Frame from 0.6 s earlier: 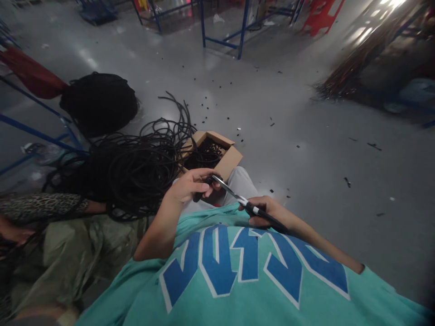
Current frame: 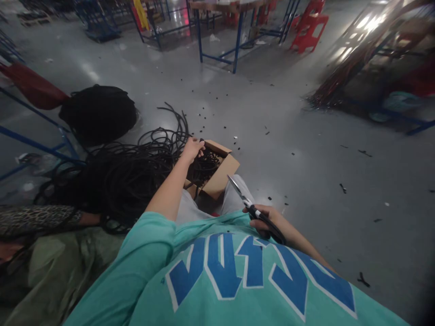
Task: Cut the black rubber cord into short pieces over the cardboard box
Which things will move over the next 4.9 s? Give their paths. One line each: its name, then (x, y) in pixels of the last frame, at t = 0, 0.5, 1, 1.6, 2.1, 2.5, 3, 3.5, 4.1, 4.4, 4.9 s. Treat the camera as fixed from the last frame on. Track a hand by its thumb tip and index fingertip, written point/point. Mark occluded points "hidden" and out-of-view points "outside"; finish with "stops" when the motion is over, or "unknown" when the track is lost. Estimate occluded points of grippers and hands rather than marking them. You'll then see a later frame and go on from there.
black-handled scissors: (249, 206) (248, 199) (240, 204) (236, 204) (237, 206) (232, 210) (232, 211) (233, 213) (235, 209) (235, 209) (246, 204)
black rubber cord: (200, 154) (205, 172) (213, 184) (220, 188) (218, 190) (215, 195) (213, 197) (212, 200) (213, 198) (212, 198) (197, 148)
left hand: (205, 141)/(202, 137) (209, 177)/(210, 167) (215, 188)/(212, 186) (220, 195)/(218, 195) (217, 196)/(215, 186) (216, 209)/(221, 189) (215, 211)/(223, 198) (213, 213)/(224, 195) (219, 211)/(228, 194) (216, 210)/(225, 194) (204, 149)/(196, 136)
right hand: (247, 225)/(242, 212) (248, 216)/(240, 205) (235, 217)/(229, 194) (231, 221)/(224, 195) (232, 224)/(223, 202) (234, 232)/(222, 218) (233, 233)/(225, 223) (234, 234)/(228, 225) (237, 230)/(227, 220) (235, 233)/(230, 223) (244, 222)/(236, 211)

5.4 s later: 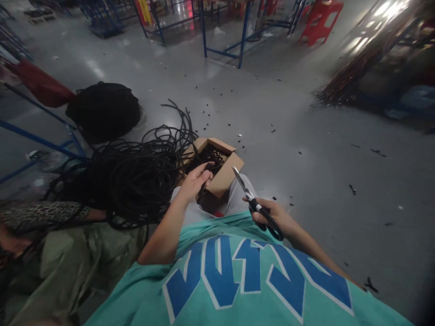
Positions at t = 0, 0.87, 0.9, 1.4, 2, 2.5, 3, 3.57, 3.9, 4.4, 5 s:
black-handled scissors: (253, 202) (238, 208) (238, 208) (239, 210) (232, 223) (232, 223) (238, 207) (238, 203) (237, 204) stops
black rubber cord: (207, 173) (221, 190) (221, 190) (222, 192) (209, 209) (206, 207) (196, 175) (193, 169) (189, 174) stops
left hand: (212, 171)/(213, 164) (223, 197)/(214, 194) (223, 197)/(214, 194) (223, 198)/(213, 199) (207, 229)/(225, 204) (207, 224)/(215, 204) (205, 178)/(204, 167) (205, 166)/(199, 166) (199, 173)/(195, 173) stops
right hand: (251, 216)/(241, 202) (233, 223)/(227, 197) (233, 223)/(227, 196) (236, 225)/(227, 205) (231, 243)/(219, 229) (231, 243)/(224, 234) (231, 221)/(227, 209) (234, 217)/(231, 211) unknown

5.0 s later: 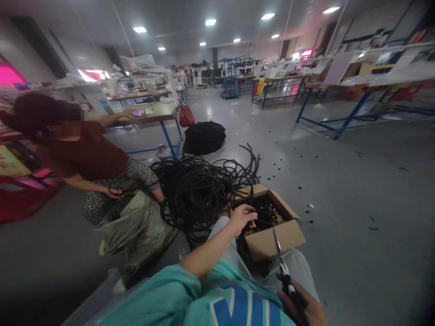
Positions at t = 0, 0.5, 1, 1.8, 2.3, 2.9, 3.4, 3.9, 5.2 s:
black-handled scissors: (285, 274) (284, 274) (284, 273) (297, 262) (291, 263) (294, 269) (290, 271) (284, 277) (304, 275)
black rubber cord: (249, 210) (250, 209) (250, 207) (269, 215) (284, 230) (289, 236) (278, 240) (270, 240) (279, 224)
left hand: (260, 215)/(254, 212) (257, 208)/(257, 208) (258, 210)/(253, 207) (279, 223)/(272, 220) (286, 233)/(275, 232) (287, 241)/(275, 237) (275, 264)/(289, 226) (269, 263)/(279, 246) (278, 228)/(275, 221)
right hand: (277, 289)/(273, 278) (277, 290)/(272, 278) (278, 290)/(273, 274) (286, 272)/(284, 246) (278, 275)/(280, 244) (281, 281)/(281, 250) (286, 296)/(272, 271) (280, 300)/(269, 283) (293, 291)/(287, 266)

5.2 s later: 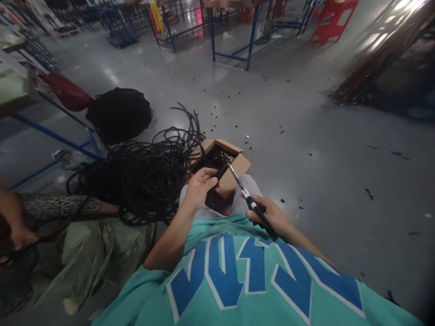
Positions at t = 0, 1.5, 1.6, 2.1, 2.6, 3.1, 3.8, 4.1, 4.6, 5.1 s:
black-handled scissors: (247, 197) (244, 204) (244, 204) (236, 213) (236, 213) (249, 201) (248, 201) (246, 202) (246, 203) (240, 209)
black rubber cord: (219, 174) (229, 186) (229, 185) (219, 195) (215, 192) (202, 163) (221, 176) (227, 179) (231, 184) (224, 193)
left hand: (218, 178)/(216, 173) (230, 191)/(219, 192) (230, 191)/(219, 191) (219, 208)/(230, 191) (215, 208)/(219, 187) (216, 147)/(209, 139) (222, 183)/(218, 174) (227, 184)/(221, 181) (232, 190)/(223, 188) (230, 211)/(230, 175)
right hand: (243, 214)/(238, 198) (238, 219)/(230, 199) (238, 219)/(230, 200) (234, 231)/(222, 217) (235, 231)/(228, 224) (243, 218)/(239, 206) (246, 217)/(237, 194) (246, 217)/(236, 194) (246, 217)/(233, 197) (243, 228)/(230, 212)

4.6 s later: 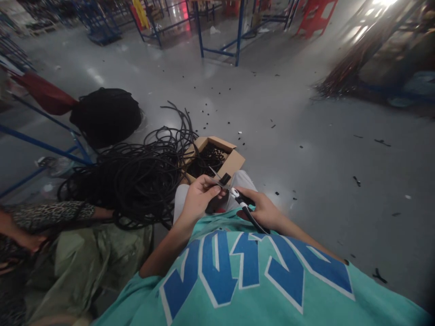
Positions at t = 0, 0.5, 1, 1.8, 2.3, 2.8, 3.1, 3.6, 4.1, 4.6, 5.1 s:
black-handled scissors: (239, 199) (233, 205) (232, 212) (237, 208) (235, 206) (243, 199) (247, 195) (244, 196) (237, 199) stops
black rubber cord: (222, 181) (217, 190) (210, 197) (218, 197) (213, 198) (194, 154) (200, 167) (213, 176) (220, 181) (221, 184) (221, 184)
left hand: (223, 187)/(215, 186) (223, 208)/(222, 172) (214, 215)/(224, 201) (219, 204)/(229, 196) (216, 200)/(224, 194) (203, 137)/(198, 133) (206, 156)/(202, 157) (215, 181)/(211, 175) (220, 187)/(214, 182) (219, 190)/(214, 185) (220, 192)/(213, 186)
right hand: (240, 213)/(226, 194) (237, 223)/(224, 209) (231, 234)/(225, 223) (240, 231)/(227, 216) (237, 227)/(229, 217) (243, 217)/(236, 206) (243, 212)/(237, 200) (240, 211)/(233, 192) (234, 214)/(227, 192) stops

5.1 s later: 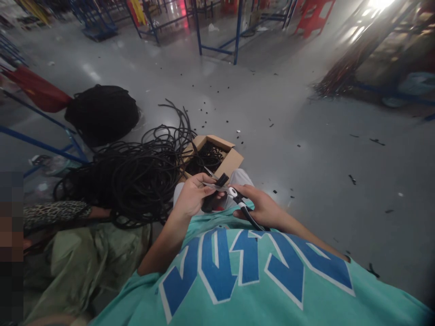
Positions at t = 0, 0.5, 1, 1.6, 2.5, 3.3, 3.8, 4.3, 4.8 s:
black-handled scissors: (237, 198) (236, 198) (236, 200) (232, 210) (233, 203) (239, 199) (243, 193) (238, 196) (236, 196)
black rubber cord: (220, 182) (218, 181) (219, 182) (205, 195) (216, 192) (197, 159) (205, 172) (214, 175) (221, 180)
left hand: (219, 189)/(212, 184) (220, 189)/(214, 186) (218, 189)/(213, 183) (208, 213)/(218, 193) (222, 206)/(230, 191) (202, 142)/(198, 142) (207, 174)/(211, 166) (218, 182)/(210, 179) (225, 189)/(216, 183)
right hand: (234, 213)/(226, 189) (236, 212)/(226, 192) (237, 215)/(226, 200) (230, 231)/(223, 222) (233, 223)/(226, 211) (236, 215)/(231, 205) (240, 209)/(232, 195) (234, 212)/(228, 189) (233, 211)/(226, 190)

